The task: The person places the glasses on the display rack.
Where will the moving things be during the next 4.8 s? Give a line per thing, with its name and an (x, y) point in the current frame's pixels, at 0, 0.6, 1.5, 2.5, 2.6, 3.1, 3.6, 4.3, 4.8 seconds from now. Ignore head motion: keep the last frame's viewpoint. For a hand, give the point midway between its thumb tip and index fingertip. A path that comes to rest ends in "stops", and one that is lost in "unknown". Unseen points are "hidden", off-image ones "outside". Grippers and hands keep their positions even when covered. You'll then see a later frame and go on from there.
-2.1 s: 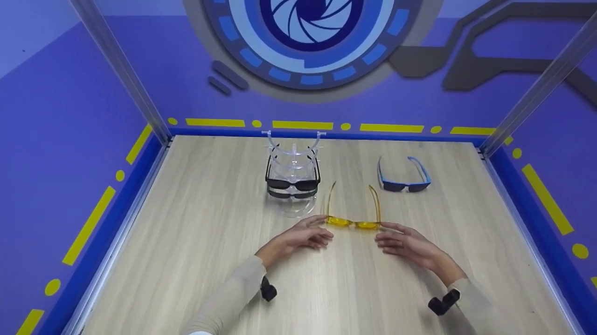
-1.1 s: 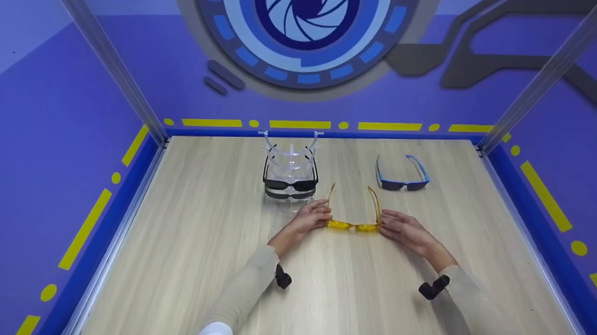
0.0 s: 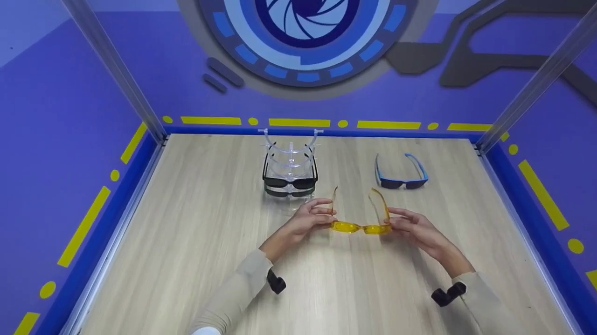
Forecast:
yellow-tinted glasses: (361, 227) (367, 222) (365, 218) (349, 217) (347, 216) (337, 218) (325, 216) (312, 212) (302, 205)
left hand: (336, 214) (338, 206) (334, 198) (318, 197) (316, 197) (304, 198) (292, 198) (279, 195) (270, 191)
right hand: (392, 219) (399, 215) (402, 209) (387, 207) (385, 207) (373, 206) (363, 203) (349, 197) (338, 192)

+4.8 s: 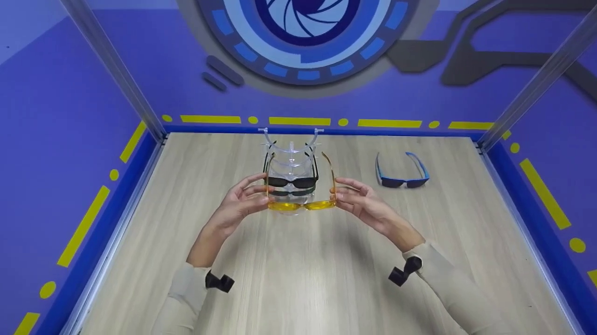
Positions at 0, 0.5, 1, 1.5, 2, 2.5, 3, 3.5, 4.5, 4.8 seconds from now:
yellow-tinted glasses: (302, 205) (295, 195) (293, 187) (292, 180) (290, 171) stops
left hand: (270, 190) (265, 182) (264, 174) (264, 168) (263, 161) (265, 161) (265, 162) (265, 162) (251, 196) (263, 202)
right hand: (338, 192) (332, 184) (329, 178) (328, 172) (326, 166) (325, 165) (325, 166) (325, 165) (357, 188) (371, 192)

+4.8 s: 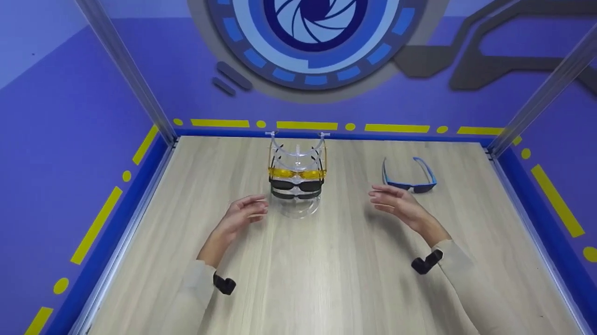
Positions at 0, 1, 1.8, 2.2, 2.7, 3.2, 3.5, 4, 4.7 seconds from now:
blue-framed sunglasses: (411, 186) (411, 186) (411, 186) (411, 186) (411, 186) (411, 186) (411, 186) (407, 194) (395, 225)
left hand: (269, 205) (322, 214) (357, 210) (367, 200) (380, 185) (388, 184) (390, 185) (386, 192) (370, 218)
right hand: (377, 196) (417, 211) (439, 212) (447, 205) (448, 191) (445, 188) (443, 188) (440, 195) (428, 222)

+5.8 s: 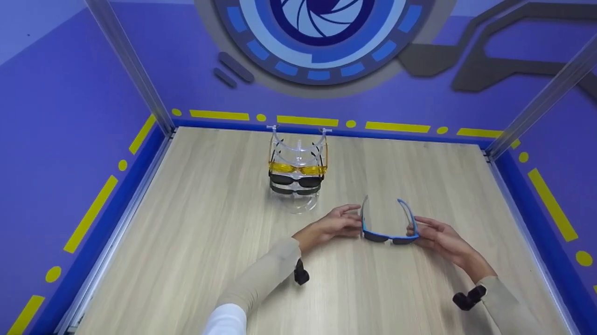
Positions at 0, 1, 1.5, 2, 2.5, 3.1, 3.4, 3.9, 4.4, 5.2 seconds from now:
blue-framed sunglasses: (390, 238) (386, 234) (388, 231) (386, 226) (382, 217) (372, 205) (365, 197) (348, 188) (336, 177) (313, 165)
left hand: (363, 219) (363, 215) (359, 209) (357, 201) (351, 192) (338, 182) (331, 176) (315, 167) (303, 158) (283, 149)
right hand: (420, 226) (418, 224) (423, 220) (425, 215) (424, 206) (414, 196) (407, 189) (391, 181) (378, 170) (353, 159)

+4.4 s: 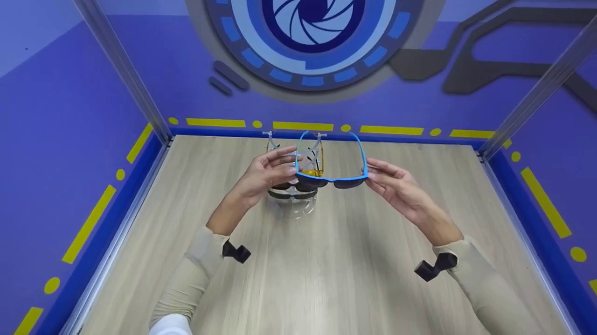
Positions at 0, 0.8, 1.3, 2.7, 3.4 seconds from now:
blue-framed sunglasses: (331, 181) (309, 169) (302, 165) (295, 159) (295, 160)
left hand: (298, 162) (278, 155) (270, 153) stops
right hand: (372, 173) (347, 162) (339, 157) (330, 153) (331, 154)

